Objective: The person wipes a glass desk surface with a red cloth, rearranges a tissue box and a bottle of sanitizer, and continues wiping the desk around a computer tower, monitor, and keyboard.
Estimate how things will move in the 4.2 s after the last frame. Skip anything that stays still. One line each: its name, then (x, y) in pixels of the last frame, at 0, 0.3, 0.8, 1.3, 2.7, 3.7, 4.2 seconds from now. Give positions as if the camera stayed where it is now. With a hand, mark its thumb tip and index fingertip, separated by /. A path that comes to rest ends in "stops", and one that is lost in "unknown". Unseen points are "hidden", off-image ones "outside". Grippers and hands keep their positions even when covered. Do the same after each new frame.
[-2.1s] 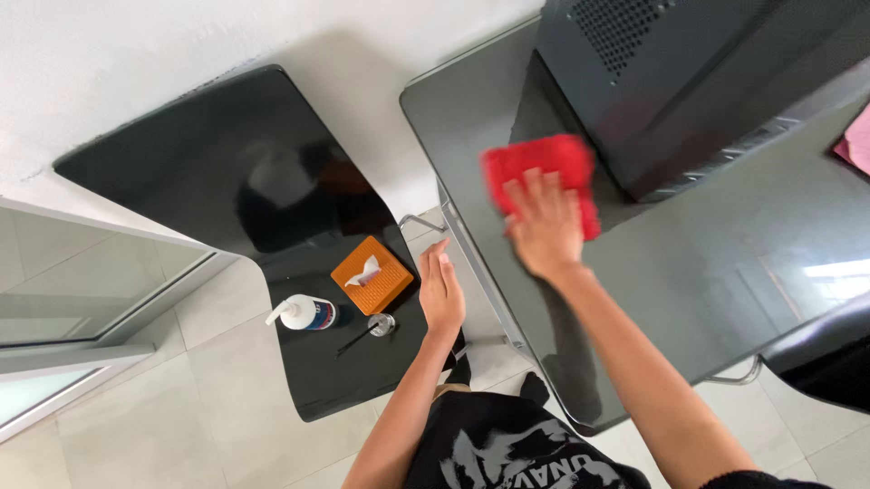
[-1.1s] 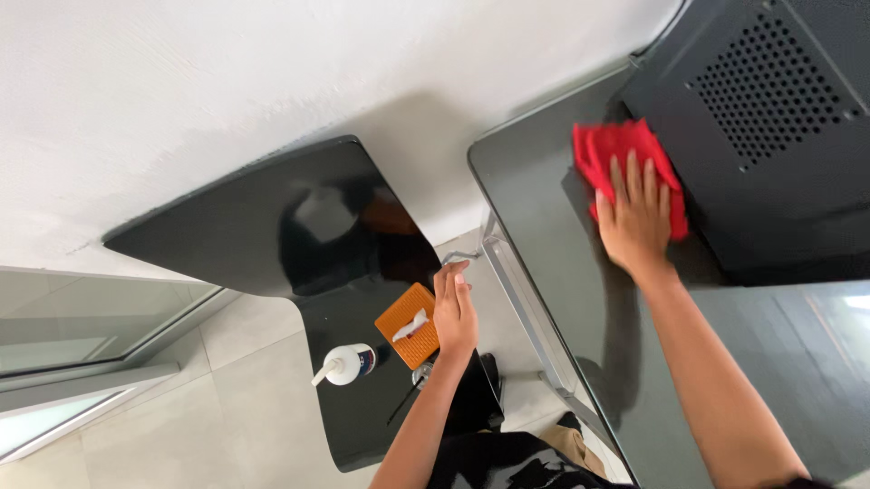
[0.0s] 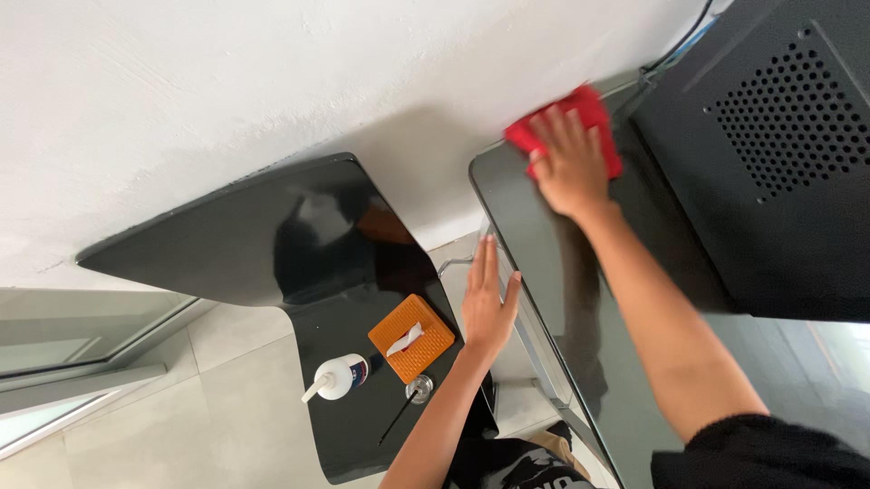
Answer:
red cloth: (567, 136) (610, 134) (678, 216) (713, 289) (627, 317) (600, 165) (691, 346)
left hand: (517, 273)/(489, 234) (522, 283)/(498, 247) (561, 307)/(539, 275) (567, 314)/(551, 286) (563, 321)/(562, 302) (568, 332)/(551, 307) (589, 343)/(566, 312)
right hand: (534, 151)/(537, 116) (583, 156)/(591, 121) (655, 244)/(665, 205) (677, 313)/(676, 269) (602, 364)/(589, 319) (561, 195)/(565, 152) (657, 397)/(649, 346)

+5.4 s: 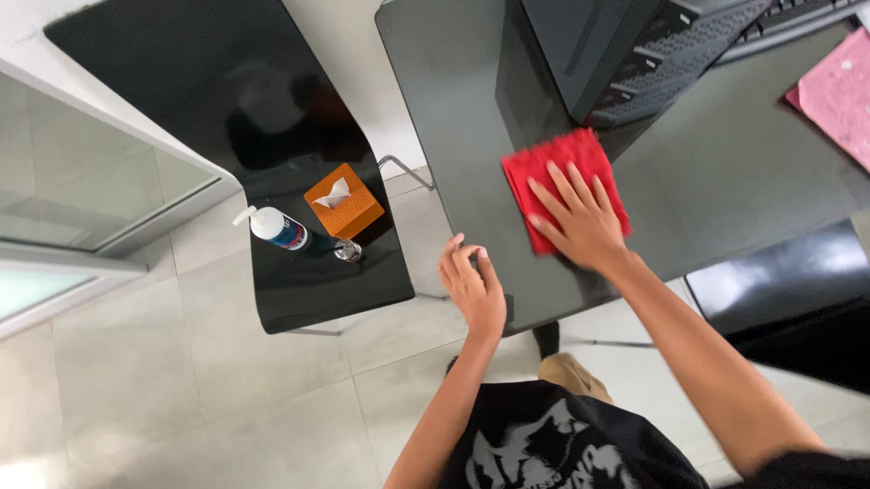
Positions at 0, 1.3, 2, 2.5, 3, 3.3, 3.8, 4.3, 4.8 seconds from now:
red cloth: (565, 190) (556, 218) (565, 277) (635, 256) (573, 270) (734, 187) (554, 272) (570, 198) (700, 226)
left hand: (482, 254)/(478, 250) (497, 245)/(483, 230) (504, 245)/(501, 239) (519, 258)/(517, 251) (448, 259)/(439, 248) (459, 266)/(434, 251) (447, 271)/(429, 256) stops
right hand: (535, 223)/(534, 182) (538, 258)/(526, 220) (561, 328)/(537, 293) (638, 308)/(605, 270) (569, 319)/(545, 279) (690, 205)/(707, 167) (554, 322)/(529, 284) (543, 229)/(533, 194) (676, 257)/(681, 202)

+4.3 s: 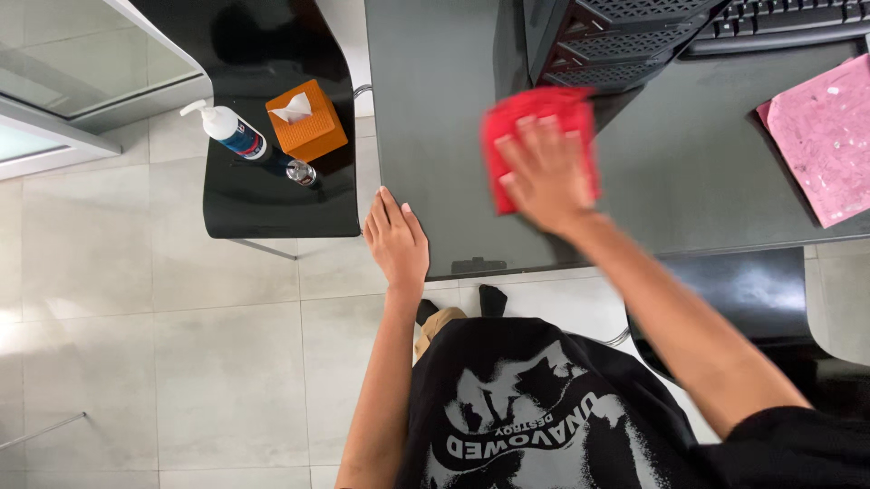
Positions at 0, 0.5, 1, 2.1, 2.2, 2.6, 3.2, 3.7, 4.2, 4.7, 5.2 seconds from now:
red cloth: (541, 149) (670, 199) (437, 182) (578, 182) (553, 147) (445, 219) (427, 217) (413, 177) (383, 115) (396, 29) outside
left hand: (404, 206)/(384, 189) (401, 213)/(380, 191) (370, 219)/(382, 206) (348, 221)/(375, 218) (344, 222)/(372, 219) (351, 213)/(378, 211) (340, 206)/(342, 193) (350, 178)/(347, 164) (358, 176)/(328, 161) (362, 172)/(337, 154) (342, 174)/(318, 157)
right hand: (508, 180)/(504, 139) (639, 229)/(655, 170) (403, 222)/(398, 174) (533, 194)/(553, 152) (501, 157)/(525, 115) (423, 257)/(413, 216) (401, 260)/(390, 214) (395, 224)/(380, 181) (366, 159)/(352, 121) (359, 56)/(361, 6) (285, 0)/outside

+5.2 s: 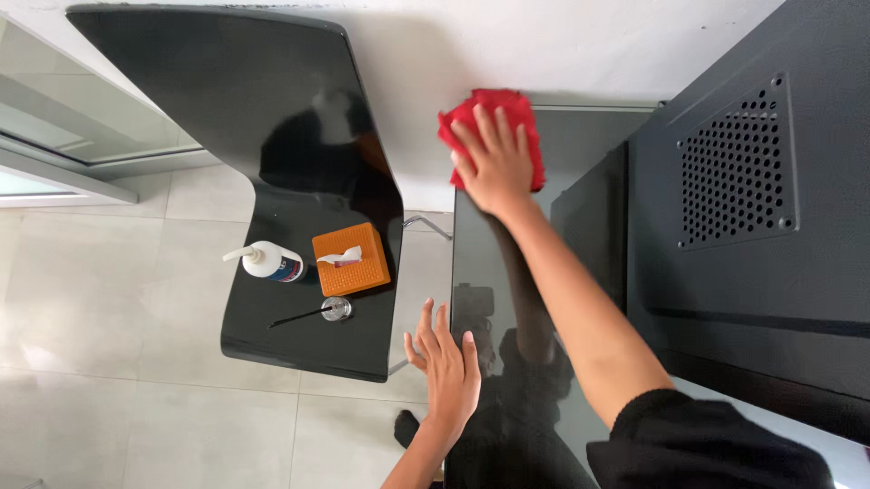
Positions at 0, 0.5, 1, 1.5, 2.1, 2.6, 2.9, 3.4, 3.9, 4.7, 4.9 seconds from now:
red cloth: (492, 141) (614, 169) (620, 348) (616, 225) (560, 398) (514, 156) (581, 157) (633, 252) (735, 382) (713, 337) (563, 312)
left hand: (466, 336)/(442, 307) (483, 352)/(455, 323) (492, 376)/(476, 349) (491, 389)/(480, 362) (490, 326)/(480, 301) (489, 342)/(462, 315) (488, 338)/(463, 311) (489, 345)/(471, 321) (488, 365)/(484, 337) (488, 370)/(481, 342) (488, 372)/(478, 340)
right hand: (455, 155)/(456, 122) (575, 167)/(597, 134) (576, 380)/(586, 329) (579, 250)/(582, 205) (548, 459)/(516, 425) (474, 177)/(477, 146) (542, 152)/(554, 120) (596, 263)/(614, 224) (679, 374)/(706, 341) (662, 321)/(696, 293) (525, 331)/(530, 293)

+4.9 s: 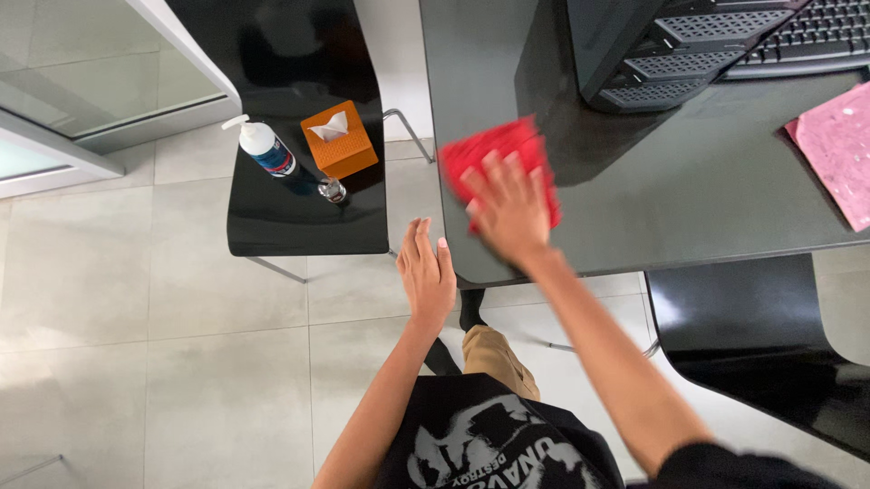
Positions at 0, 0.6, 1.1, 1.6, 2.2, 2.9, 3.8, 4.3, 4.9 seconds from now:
red cloth: (500, 178) (685, 187) (578, 226) (466, 183) (475, 148) (582, 207) hidden hidden (90, 201)
orange tissue box: (339, 140) (339, 140) (339, 140) (339, 140) (339, 140) (339, 140) (339, 140) (236, 167) (234, 154)
left hand: (441, 242)/(427, 219) (450, 244)/(432, 216) (455, 236)/(435, 209) (438, 240)/(415, 217) (418, 247)/(407, 232) (330, 242)/(332, 238) (278, 225)/(251, 224) (244, 190)/(237, 188) (242, 168)/(287, 165)
right hand: (471, 205)/(468, 168) (635, 189)/(669, 160) (553, 256)/(556, 215) (437, 226)/(428, 187) (456, 181)/(448, 146) (551, 177)/(590, 152) (326, 207)/(345, 186) (285, 183)/(306, 163) (249, 130)/(278, 94)

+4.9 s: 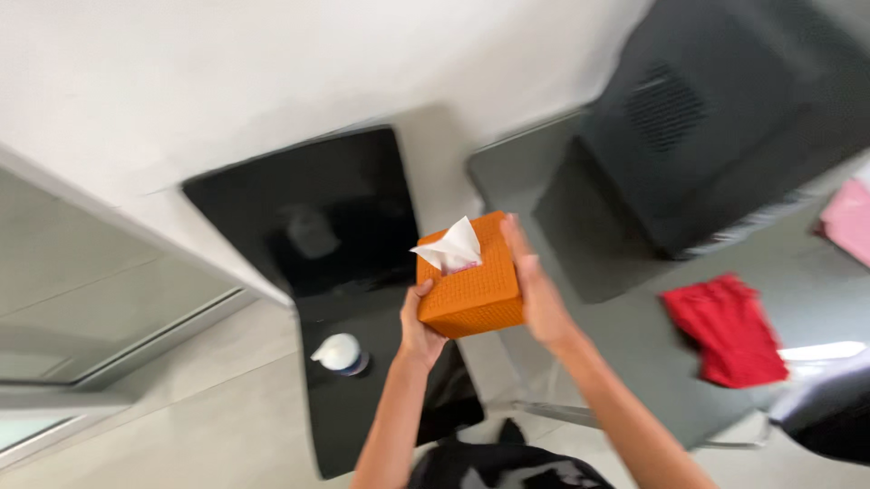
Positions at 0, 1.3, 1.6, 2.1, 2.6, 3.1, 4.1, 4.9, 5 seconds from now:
orange tissue box: (470, 276) (508, 317) (527, 331) (518, 342) (573, 303) (545, 257) (546, 248) (550, 248) (530, 237)
left hand: (425, 287)/(443, 277) (470, 282)/(489, 249) (485, 284)/(496, 279) (485, 298)/(505, 286) (497, 212)/(524, 227) (502, 268)/(487, 241) (497, 222)/(506, 226) (494, 250)/(509, 247) (485, 237)/(496, 234)
right hand: (528, 255)/(507, 220) (624, 277)/(539, 257) (608, 297)/(570, 283) (580, 309)/(539, 296) (619, 284)/(580, 271) (671, 290)/(633, 259) (659, 294)/(616, 270) (632, 267)/(617, 230) (598, 289)/(590, 254)

